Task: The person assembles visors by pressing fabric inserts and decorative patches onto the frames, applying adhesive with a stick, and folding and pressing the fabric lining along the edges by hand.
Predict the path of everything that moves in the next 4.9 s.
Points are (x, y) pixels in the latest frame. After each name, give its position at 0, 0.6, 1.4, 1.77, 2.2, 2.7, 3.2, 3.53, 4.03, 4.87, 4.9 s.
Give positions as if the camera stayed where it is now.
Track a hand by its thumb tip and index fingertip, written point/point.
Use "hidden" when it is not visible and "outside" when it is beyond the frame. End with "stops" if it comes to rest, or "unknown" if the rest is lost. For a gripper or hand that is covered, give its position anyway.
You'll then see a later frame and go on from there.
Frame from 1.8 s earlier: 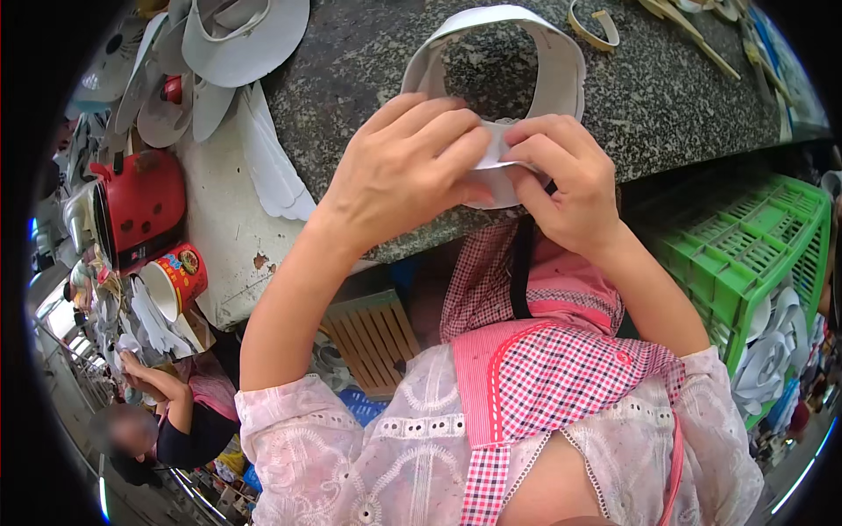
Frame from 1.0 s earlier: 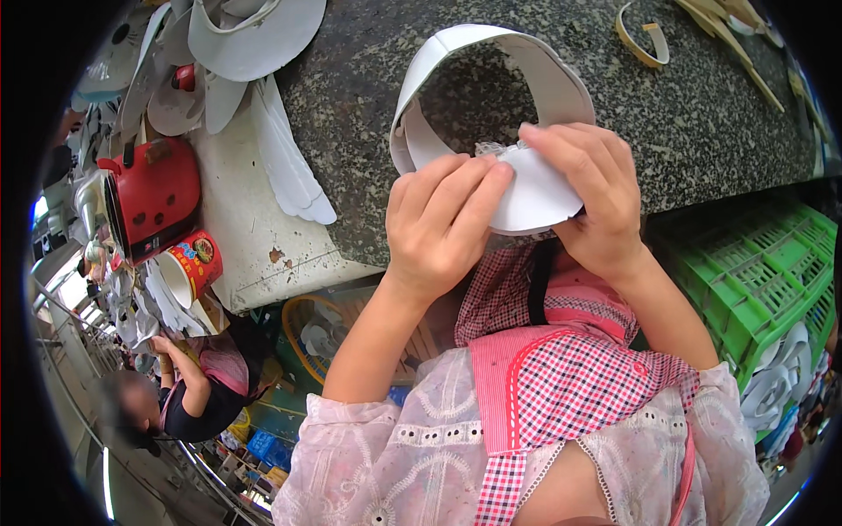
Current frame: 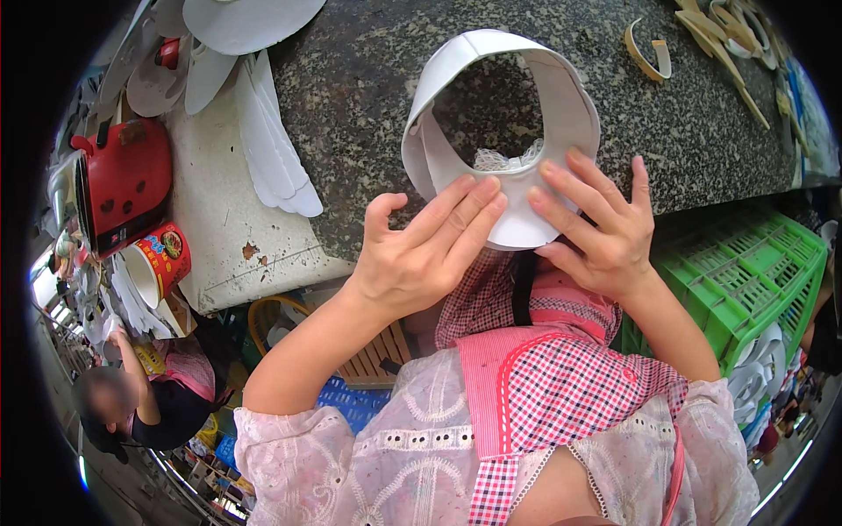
white visor with rhinestone bow: (500, 138) (512, 133) (489, 124) (481, 130) (479, 135) (526, 114) (564, 178) (576, 194) (562, 152) outside (335, 518)
left hand: (472, 231)/(489, 200) (425, 210)/(449, 186) (421, 192)/(430, 162) (393, 213)/(416, 172) (384, 211)/(421, 171) (469, 186)/(502, 164) (531, 258)/(551, 183) (544, 185)/(557, 139) (497, 115)/(508, 123) (356, 489)/(347, 490) (364, 471)/(353, 471)
right hand: (551, 233)/(538, 195) (507, 248)/(496, 187) (485, 202)/(480, 179) (482, 226)/(450, 180) (497, 252)/(468, 202) (619, 247)/(620, 208) (703, 232)/(672, 134) (718, 279)/(692, 210) (687, 177)/(643, 161) (357, 218)/(356, 220) (358, 230)/(359, 232)

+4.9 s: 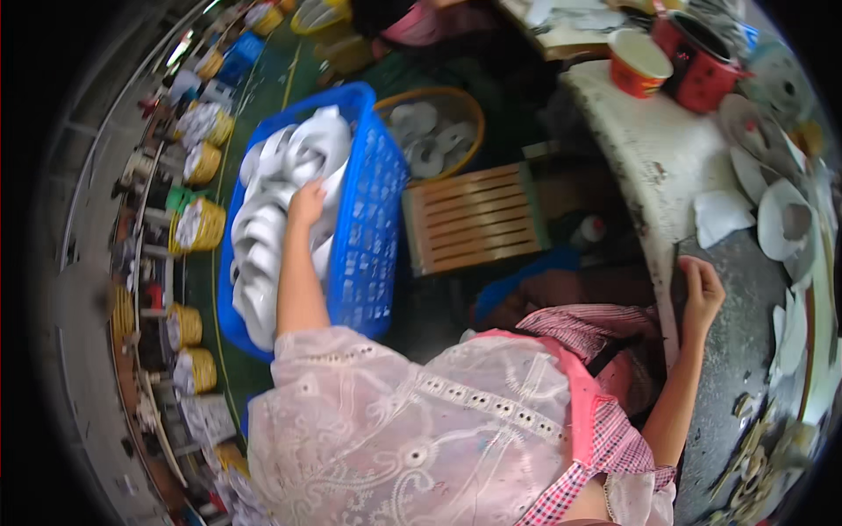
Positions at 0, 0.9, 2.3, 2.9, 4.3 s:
white visor with rhinestone bow: (317, 145) hidden hidden (429, 70) hidden
white visor: (784, 221) (783, 215) outside (783, 254) (754, 341)
bunch of white visors: (758, 147) (758, 147) (839, 243) (806, 250) (806, 250)
left hand: (323, 194)/(320, 180) (783, 238)/(787, 233) outside (812, 308)/(812, 285) (735, 325)/(748, 334)
right hand: (692, 264)/(686, 262) (759, 303)/(767, 299) unknown

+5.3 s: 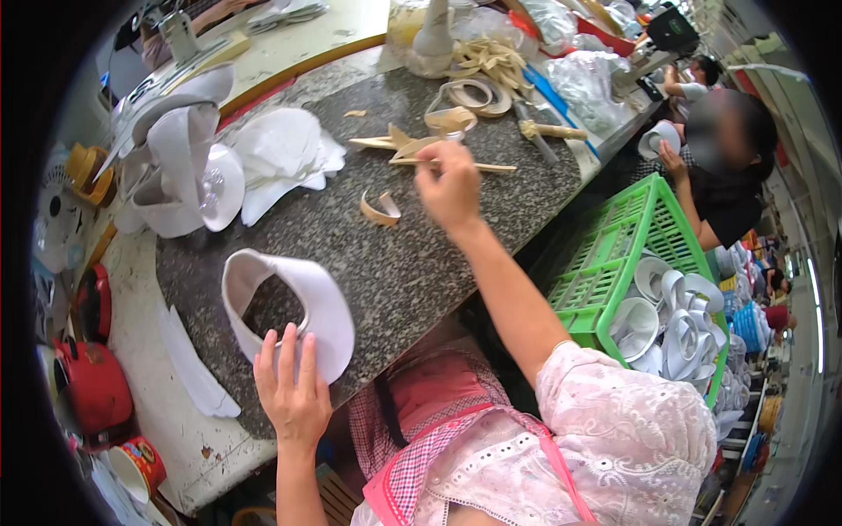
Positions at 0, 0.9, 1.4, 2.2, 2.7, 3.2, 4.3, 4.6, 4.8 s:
curled strip of tan-backed tape: (380, 208) (382, 193) (361, 331) (365, 367) (369, 198) (375, 191) stops
small piece of white tape: hidden hidden hidden hidden (312, 355) (320, 353) (329, 373) (334, 368) (271, 371)
left hand: (306, 371)/(304, 338) (380, 399)/(387, 387) (340, 348)/(320, 317) (345, 373)/(341, 366) (317, 354)/(317, 336) (329, 369)/(312, 336) (318, 375)/(318, 362) (321, 368)/(322, 365) (253, 384)/(256, 381)
right hand: (422, 162)/(424, 157) (386, 195)/(395, 189) (371, 323)/(369, 320) (355, 359)/(361, 354) (364, 213)/(358, 190) (332, 347)/(333, 343) (336, 368)/(338, 360) (342, 368)/(344, 362) (361, 333)/(365, 329)

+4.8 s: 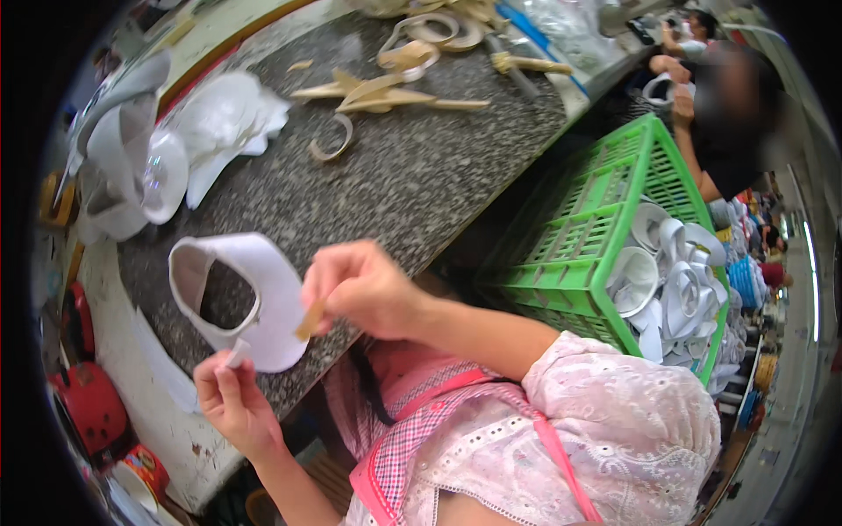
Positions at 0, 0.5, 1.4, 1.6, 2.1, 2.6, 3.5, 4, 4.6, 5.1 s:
white visor: (239, 297) (239, 297) (239, 297) (238, 290) (245, 292) (245, 292) (245, 292) (245, 292) (249, 289) (247, 281)
small piece of white tape: (238, 352) (301, 377) (268, 323) (262, 304) (269, 312) (269, 312) (269, 312) (269, 312) hidden hidden
half-moon white fabric insert: hidden hidden hidden hidden hidden (248, 117) (234, 272) (290, 336) (287, 321) (280, 314)
left hand: (222, 368)/(226, 363) (312, 397)/(306, 391) (274, 352)/(268, 332) (268, 336)/(264, 313) (212, 206)/(207, 180) (255, 126)/(257, 108) (209, 349)/(198, 329) (264, 357)/(263, 346) (267, 339)/(243, 323) (249, 324)/(226, 292)
right hand: (325, 304)/(330, 299) (309, 353)/(306, 349) (284, 310)/(271, 291) (286, 295)/(268, 286) (309, 161)/(308, 146) (277, 107)/(274, 82) (244, 216)/(240, 223) (297, 304)/(292, 275) (299, 289)/(293, 260) (326, 302)/(298, 262)

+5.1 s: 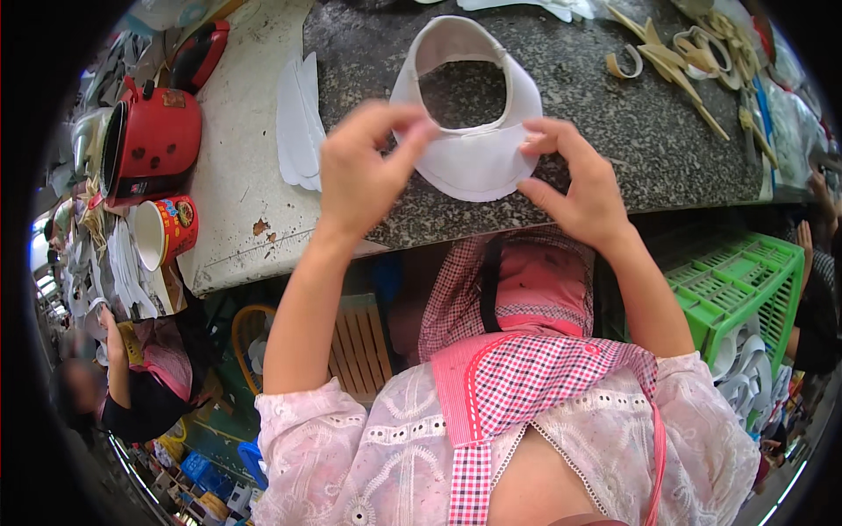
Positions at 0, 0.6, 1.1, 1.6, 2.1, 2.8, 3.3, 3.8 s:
white visor: (466, 109) (509, 218) (522, 241) (487, 131) (534, 126) (519, 77) (502, 140) (465, 123)
half-moon white fabric insert: (474, 160) hidden hidden hidden hidden (558, 73) (471, 156) hidden
left hand: (433, 150)/(423, 107) (437, 176)/(417, 100) (531, 273)/(539, 237) (466, 174)/(435, 89) (477, 144)/(458, 124) (450, 99)/(439, 101) (430, 186)/(432, 164) (450, 60)/(453, 65)
right hand: (528, 181)/(533, 129) (549, 210)/(526, 182) (543, 200)/(550, 190) (519, 135)/(489, 123) (523, 121)/(495, 121) (571, 113)/(565, 85) (493, 208)/(483, 186) (475, 151)/(466, 139)

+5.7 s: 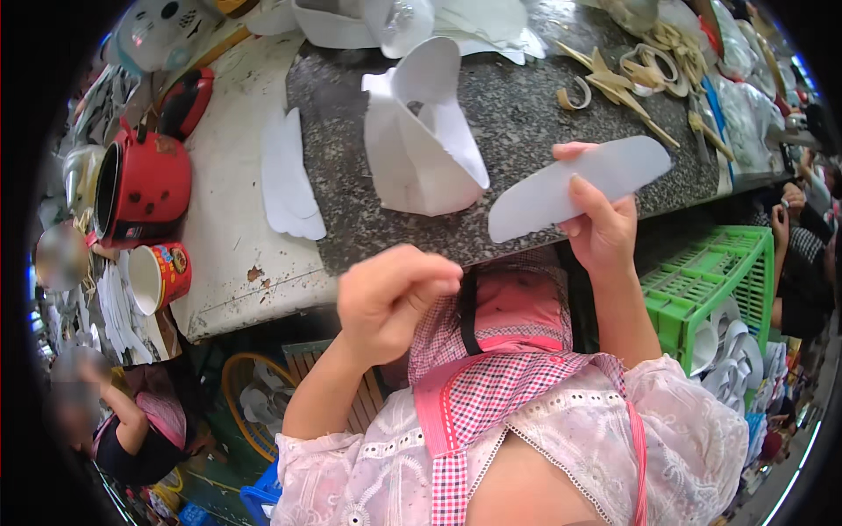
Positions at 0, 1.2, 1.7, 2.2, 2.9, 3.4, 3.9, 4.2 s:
white visor: (421, 134) (421, 134) (421, 134) (421, 134) (405, 145) (446, 121) (395, 129) (395, 129)
long oval white fabric strip: (579, 188) (96, 195) (122, 192) (123, 183) (126, 170) (90, 192) (92, 210) (55, 211)
left hand: (445, 280)/(453, 272) (89, 216)/(86, 205) (116, 195)/(120, 194) (130, 176)/(130, 171) (111, 175)/(113, 179) (70, 214)/(76, 212) (77, 219)/(77, 222) (74, 258)/(61, 261)
right hand: (574, 181)/(561, 151) (503, 192)/(483, 180) (498, 166)/(483, 156) (490, 157)/(478, 150) (463, 174)/(470, 123) (454, 164)/(455, 132) (501, 186)/(506, 136) (340, 250)/(308, 116)

